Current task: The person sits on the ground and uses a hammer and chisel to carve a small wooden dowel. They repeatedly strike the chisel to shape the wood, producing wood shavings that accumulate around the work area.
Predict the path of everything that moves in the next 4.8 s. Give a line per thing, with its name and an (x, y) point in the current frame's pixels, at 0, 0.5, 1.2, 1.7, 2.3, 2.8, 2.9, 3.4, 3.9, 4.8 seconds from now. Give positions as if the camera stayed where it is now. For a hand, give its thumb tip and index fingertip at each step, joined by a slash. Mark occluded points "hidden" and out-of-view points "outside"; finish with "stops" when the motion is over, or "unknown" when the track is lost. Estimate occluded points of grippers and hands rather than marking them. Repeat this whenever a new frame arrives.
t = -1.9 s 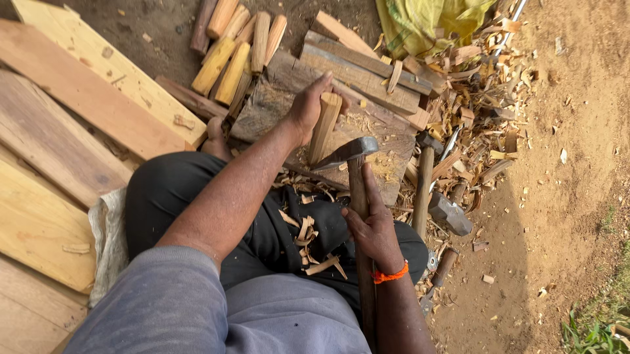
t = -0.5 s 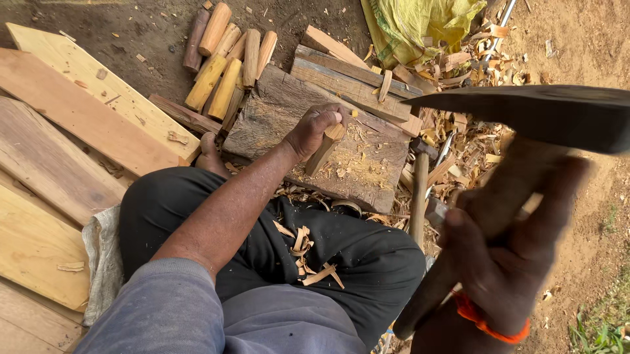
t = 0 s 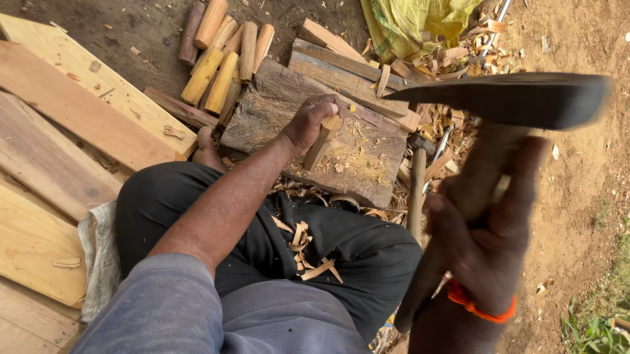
adze with wooden handle: (487, 167) (465, 161) (389, 173) (375, 175) (345, 186) (340, 191) (340, 187) (470, 182) (497, 177) (519, 189)
small tapered wooden dowel: (322, 142) (323, 141) (323, 143) (319, 139) (322, 137) (318, 136) (315, 127) (323, 145) stops
left hand: (335, 110)/(340, 120) (336, 106)/(340, 116) (335, 108)/(340, 119) (331, 104)/(335, 114) (327, 99)/(333, 109) (321, 95)/(328, 104) (313, 85)/(322, 99) (334, 112)/(338, 123) (335, 112)/(340, 123) (336, 112)/(343, 119)
right hand: (438, 214)/(530, 161) (421, 206)/(496, 151) (366, 204)/(400, 144) (347, 208)/(369, 151) (338, 207)/(353, 155) (333, 217)/(347, 169) (333, 217)/(348, 170) (429, 222)/(507, 174) (438, 213)/(545, 155) (459, 228)/(582, 177)

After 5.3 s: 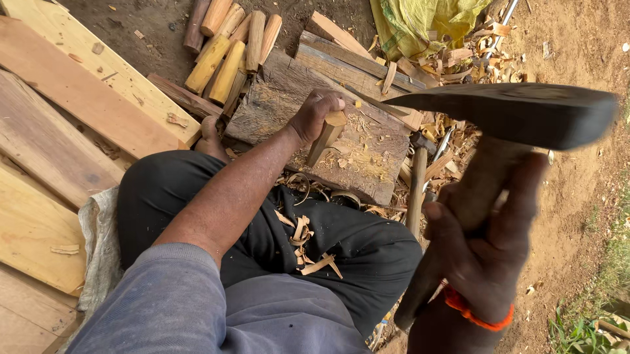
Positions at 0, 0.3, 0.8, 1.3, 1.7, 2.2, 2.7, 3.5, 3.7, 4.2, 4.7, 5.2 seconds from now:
adze with wooden handle: (487, 177) (373, 175) (359, 182) (353, 185) (392, 173) (386, 177) (385, 177) (462, 178) (387, 166) (405, 161) (397, 160) (387, 163)
small tapered wooden dowel: (326, 139) (330, 133) (327, 137) (326, 133) (324, 132) (320, 130) (319, 128) (324, 138) (320, 143) stops
left hand: (338, 103)/(341, 116) (342, 104)/(346, 113) (341, 103)/(343, 116) (334, 97)/(339, 110) (335, 104)/(340, 112) (331, 96)/(336, 103) (328, 93)/(334, 99) (337, 106)/(341, 116) (339, 106)/(341, 116) (342, 110)/(338, 121) (340, 107)/(340, 119) (340, 107)/(343, 117)
right hand: (430, 216)/(520, 166) (360, 206)/(388, 149) (349, 202)/(369, 148) (348, 205)/(362, 155) (369, 207)/(405, 154) (372, 211)/(402, 161) (367, 206)/(398, 156) (418, 210)/(488, 157) (388, 198)/(434, 141) (393, 196)/(443, 138) (377, 191)/(414, 131) (370, 191)/(406, 126)

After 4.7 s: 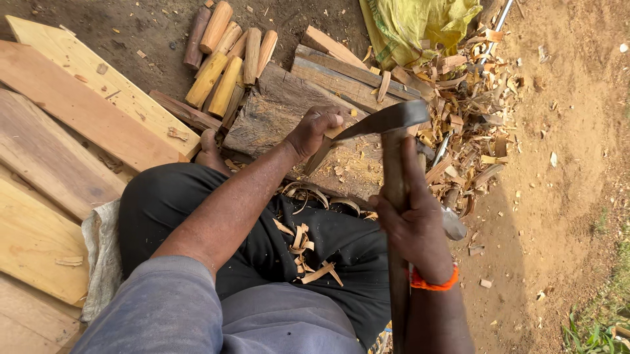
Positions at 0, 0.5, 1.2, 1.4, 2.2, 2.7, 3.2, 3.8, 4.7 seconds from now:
adze with wooden handle: (394, 169) (383, 172) (453, 166) (468, 171) (435, 177) (460, 177) (439, 190) (376, 185) (388, 186)
right hand: (376, 200)/(408, 140) (368, 200)/(399, 136) (421, 207)/(488, 144) (425, 203)/(511, 133) (398, 204)/(459, 136) (416, 211)/(487, 150) (405, 222)/(456, 164) (363, 213)/(386, 156) (376, 215)/(398, 162)

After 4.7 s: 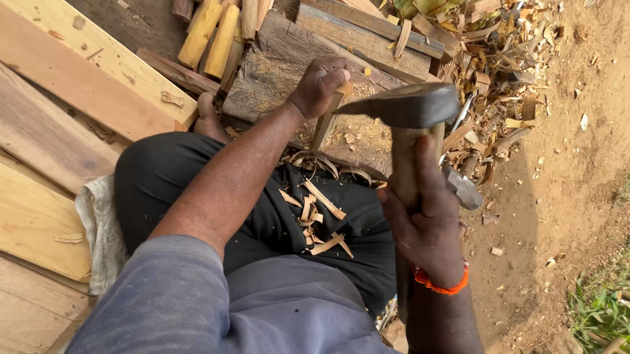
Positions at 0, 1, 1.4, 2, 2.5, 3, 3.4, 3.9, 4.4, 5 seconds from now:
adze with wooden handle: (405, 165) (371, 181) (453, 173) (572, 190) (566, 187) (578, 209) (454, 158) (397, 159) (393, 164) (403, 175)
small tapered wooden dowel: (328, 120) (327, 108) (334, 118) (337, 118) (334, 117) (334, 119) (332, 112) stops
left hand: (345, 75)/(340, 88) (339, 43)/(349, 75) (354, 83)/(358, 90) (357, 88)/(358, 93) (354, 85)/(354, 91) (351, 84)/(353, 90) (352, 82)/(351, 89) (349, 74)/(351, 79) (346, 75)/(347, 83) (344, 69)/(345, 76)
right hand: (387, 195)/(419, 139) (358, 202)/(384, 156) (418, 208)/(487, 155) (489, 218)/outside (476, 218)/(619, 182) (454, 221)/(564, 180) (419, 201)/(496, 144) (383, 199)/(417, 147) (376, 200)/(410, 149) (380, 199)/(420, 150)

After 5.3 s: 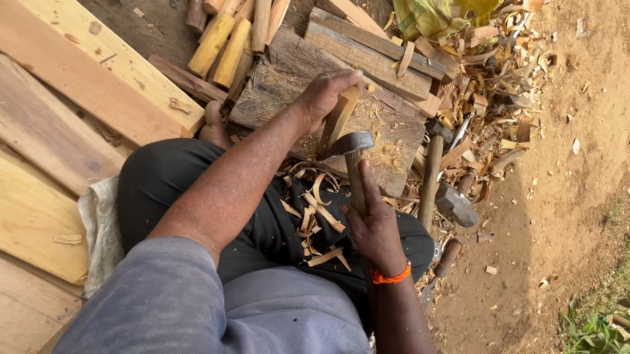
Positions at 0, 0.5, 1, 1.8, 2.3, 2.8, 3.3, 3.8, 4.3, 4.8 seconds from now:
adze with wooden handle: (355, 182) (444, 174) (461, 178) (413, 177) (431, 177) (411, 176) (385, 173) (385, 179) (363, 180) (449, 173)
left hand: (354, 78)/(354, 95) (351, 93)/(356, 102) (353, 94)/(357, 105) (351, 94)/(356, 104) (348, 91)/(351, 101) (347, 86)/(348, 96) (342, 81)/(341, 93) (342, 77)/(342, 90) (342, 58)/(352, 84) (351, 91)/(354, 103)
right hand: (346, 209)/(365, 161) (415, 203)/(482, 145) (421, 202)/(497, 147) (393, 216)/(432, 162) (405, 217)/(462, 165) (387, 210)/(433, 158) (374, 212)/(405, 164) (371, 211)/(406, 164) (349, 205)/(375, 159) (409, 198)/(485, 138)

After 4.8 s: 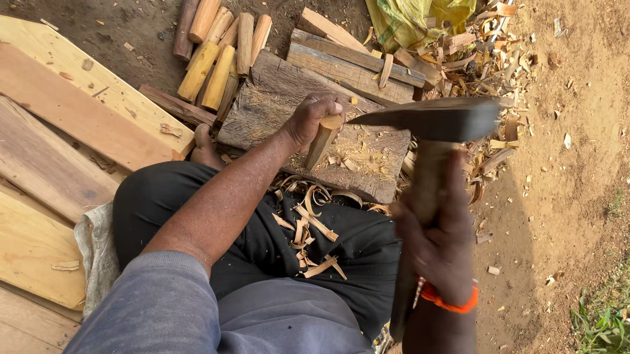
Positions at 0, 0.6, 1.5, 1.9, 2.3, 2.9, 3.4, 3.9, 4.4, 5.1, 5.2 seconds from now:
adze with wooden handle: (426, 179) (368, 173) (400, 193) (426, 199) (396, 191) (370, 197) (362, 198) (365, 186) (359, 190) (411, 216) (416, 218)
small tapered wooden dowel: (322, 142) (321, 138) (319, 140) (320, 141) (318, 138) (317, 134) (315, 134) (312, 131) (312, 129) (305, 142) (296, 164)
left hand: (335, 108)/(339, 118) (336, 103)/(335, 112) (330, 104)/(332, 115) (328, 104)/(334, 112) (329, 103)/(331, 113) (324, 98)/(326, 106) (326, 102)/(324, 108) (320, 81)/(328, 105) (316, 78)/(323, 105) (305, 139)/(283, 106) (291, 178)/(271, 153)
right hand: (392, 205)/(456, 144) (360, 201)/(386, 143) (376, 212)/(415, 153) (390, 225)/(444, 172) (363, 220)/(391, 171) (354, 219)/(377, 171) (348, 222)/(371, 175) (353, 212)/(375, 164) (347, 214)/(368, 168) (398, 242)/(399, 198) (403, 245)/(400, 201)

